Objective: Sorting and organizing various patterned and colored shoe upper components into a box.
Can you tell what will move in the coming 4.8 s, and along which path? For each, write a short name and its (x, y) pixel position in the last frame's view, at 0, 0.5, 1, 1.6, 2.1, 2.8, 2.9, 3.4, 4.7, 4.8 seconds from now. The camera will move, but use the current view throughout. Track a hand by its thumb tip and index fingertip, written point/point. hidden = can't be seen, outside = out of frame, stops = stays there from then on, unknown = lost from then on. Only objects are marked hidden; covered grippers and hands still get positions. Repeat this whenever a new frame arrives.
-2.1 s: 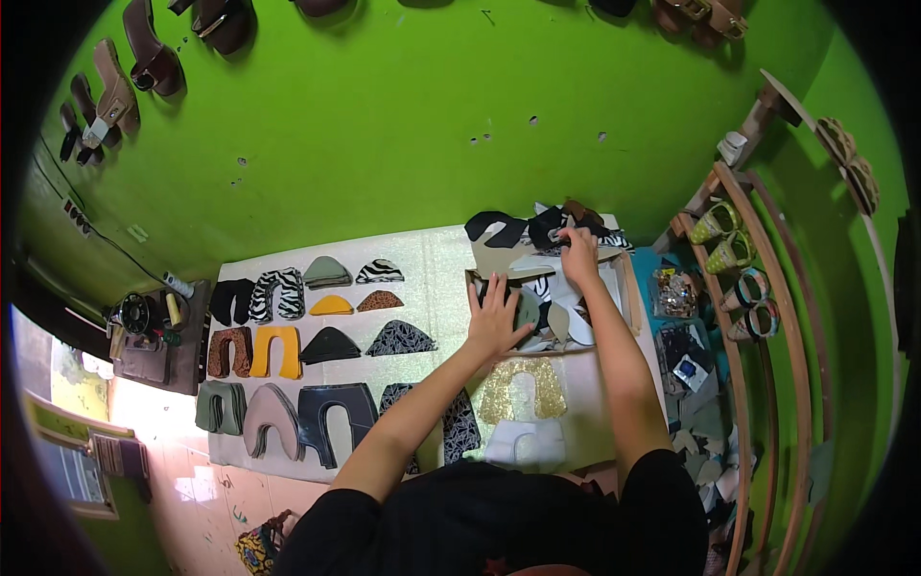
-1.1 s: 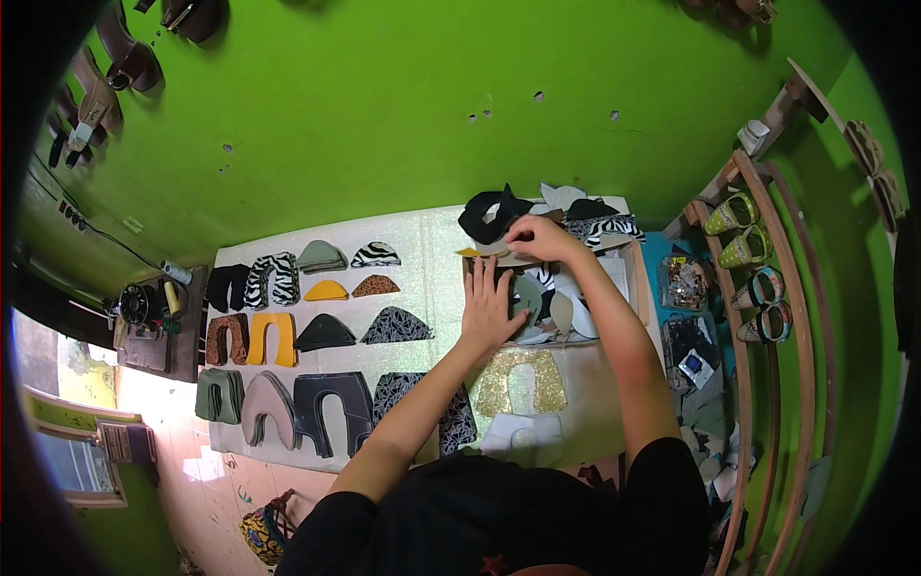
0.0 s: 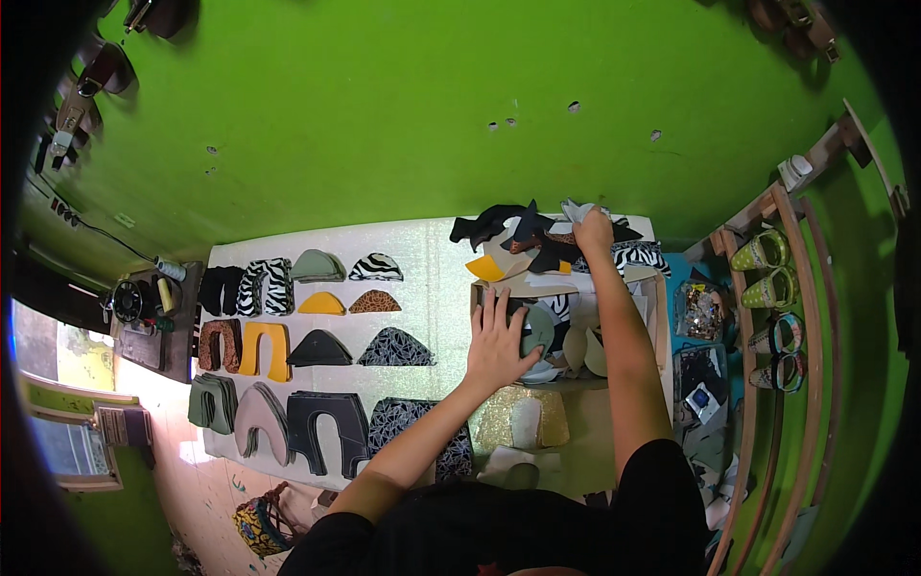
zebra-striped half-moon piece: (578, 212) (583, 215) (595, 222) (541, 316) (534, 315) (520, 294) (512, 287) (515, 288) stops
right hand: (577, 224)/(592, 214) (598, 226)/(600, 216) (606, 234)/(608, 234) (567, 283)/(566, 275) (571, 243)/(574, 237) (578, 254)/(591, 246) (574, 264)/(589, 249) (579, 254)/(588, 243) (590, 260)/(590, 259) (593, 282)/(590, 282)

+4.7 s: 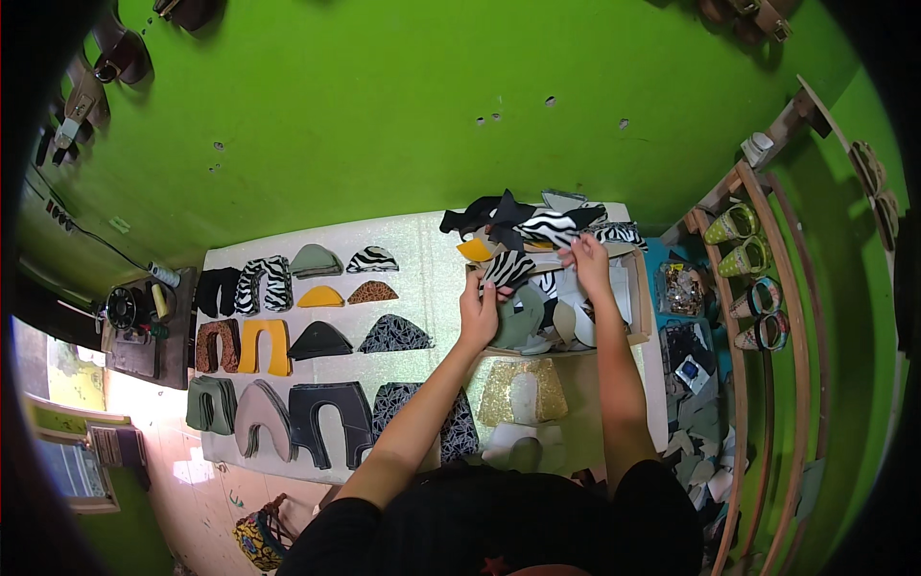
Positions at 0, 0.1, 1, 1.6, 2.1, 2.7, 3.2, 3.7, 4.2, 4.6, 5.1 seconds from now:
zebra-striped half-moon piece: (550, 228) (555, 246) (462, 353) (388, 382) (368, 358) (383, 252) (369, 258) stops
left hand: (491, 279)/(497, 278) (493, 278)/(500, 276) (434, 343)/(462, 337) (381, 376)/(399, 365) (370, 354)/(380, 355) (369, 286)/(362, 272) (374, 281)/(362, 269) (381, 286)/(364, 274) (452, 352)/(445, 325) (502, 373)/(503, 336) (501, 371)/(513, 345)
right hand: (572, 240)/(571, 240) (575, 259)/(573, 260) (501, 347)/(506, 336) (412, 372)/(414, 354) (389, 359)/(390, 338) (411, 256)/(416, 247) (397, 260)/(403, 250) (408, 268)/(415, 251) (469, 333)/(468, 324) (534, 346)/(533, 338) (599, 284)/(613, 263)

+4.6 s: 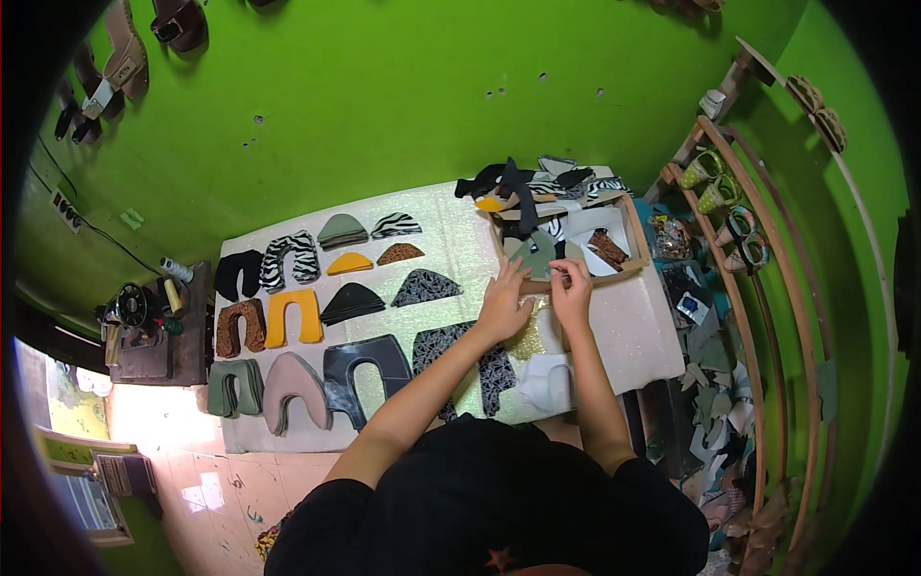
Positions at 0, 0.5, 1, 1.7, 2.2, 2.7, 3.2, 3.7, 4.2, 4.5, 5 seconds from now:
black and gray floral half-moon piece: hidden hidden hidden hidden (580, 189) (586, 146) (527, 211) (518, 245) (513, 242) (447, 275) (413, 293)
black and gray floral half-moon piece: hidden hidden hidden hidden hidden hidden hidden (507, 234) (457, 268) (424, 274) hidden
left hand: (531, 301)/(528, 268) (529, 304)/(537, 277) (540, 303)/(538, 280) (542, 261)/(541, 254) (547, 260)/(546, 255) (548, 260)/(547, 256) (531, 219)/(533, 217) (512, 252)/(490, 239) (447, 276)/(447, 263) (420, 293)/(416, 271) (389, 302)/(400, 283)
right hand: (556, 273)/(554, 265) (599, 227)/(608, 208) (580, 255)/(587, 258) (592, 177)/(602, 169) (608, 169)/(609, 164) (612, 138)/(615, 131) (557, 204)/(562, 209) (532, 269)/(541, 247) (520, 273)/(527, 272) (470, 299)/(472, 289) (437, 315)/(440, 298)

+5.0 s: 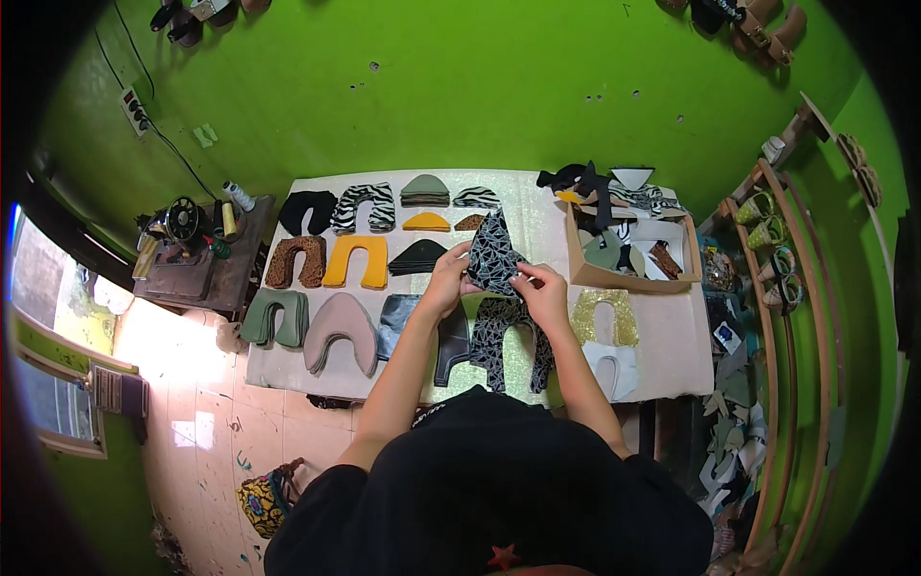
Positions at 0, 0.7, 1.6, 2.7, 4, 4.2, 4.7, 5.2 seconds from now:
left hand: (470, 257)/(483, 244) (481, 259)/(488, 245) (491, 278)/(494, 258) (478, 263)/(476, 256) (502, 284)/(503, 265) (523, 285)/(527, 265) (593, 274)/(601, 262) (595, 259)/(587, 233)
right hand: (513, 280)/(517, 265) (504, 290)/(511, 271) (511, 286)/(520, 264) (521, 259)/(528, 251) (525, 269)/(533, 252) (566, 264)/(579, 246) (585, 295)/(601, 269) (618, 265)/(617, 258)

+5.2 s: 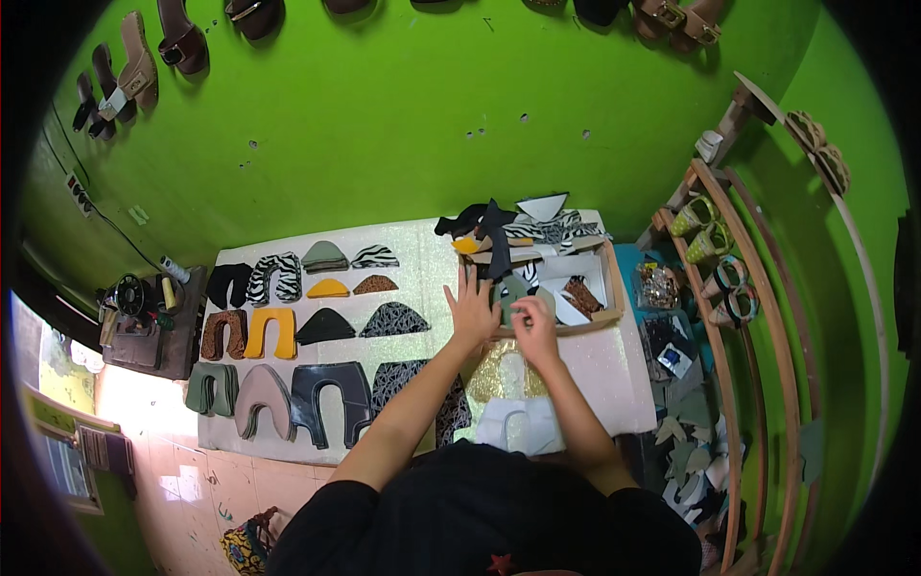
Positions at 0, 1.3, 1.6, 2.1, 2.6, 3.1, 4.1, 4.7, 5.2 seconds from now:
zebra-striped half-moon piece: hidden (523, 225) (515, 245) (463, 311) (451, 319) (430, 325) (382, 322) (377, 257) (377, 260)
left hand: (498, 307)/(488, 281) (502, 310)/(489, 287) (501, 304)/(483, 278) (458, 310)/(448, 280) (449, 327)/(441, 292) (433, 330)/(427, 301) (369, 329)/(367, 324) (373, 285)/(370, 272) (380, 287)/(376, 275)
right hand: (517, 314)/(517, 307) (532, 229)/(537, 224) (530, 257)/(532, 244) (472, 326)/(480, 302) (466, 336)/(471, 308) (456, 336)/(456, 314) (400, 318)/(404, 312) (404, 253)/(406, 250) (399, 253)/(401, 253)

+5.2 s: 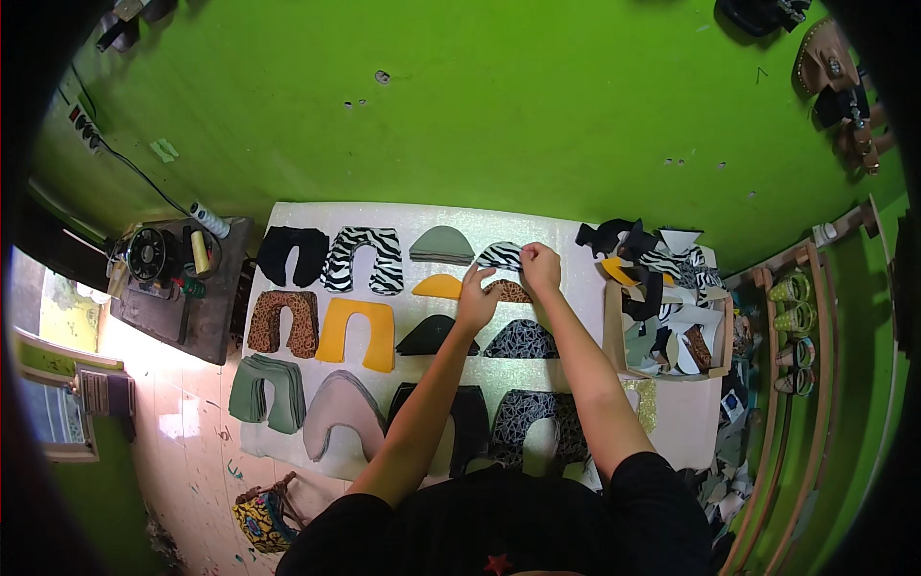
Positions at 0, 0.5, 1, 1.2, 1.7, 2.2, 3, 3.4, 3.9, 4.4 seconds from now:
left hand: (495, 287)/(490, 270) (497, 287)/(492, 271) (501, 290)/(498, 276) (504, 291)/(501, 276) (566, 351)/(571, 338) (631, 359)/(643, 352) (630, 328)/(630, 296) stops
right hand: (524, 253)/(525, 251) (511, 258)/(510, 247) (511, 263)/(514, 253) (516, 273)/(524, 261) (610, 329)/(620, 319) (617, 362)/(632, 348) (666, 263)/(672, 251) (653, 270)/(661, 260) (656, 274)/(659, 268) (661, 270)/(663, 265)

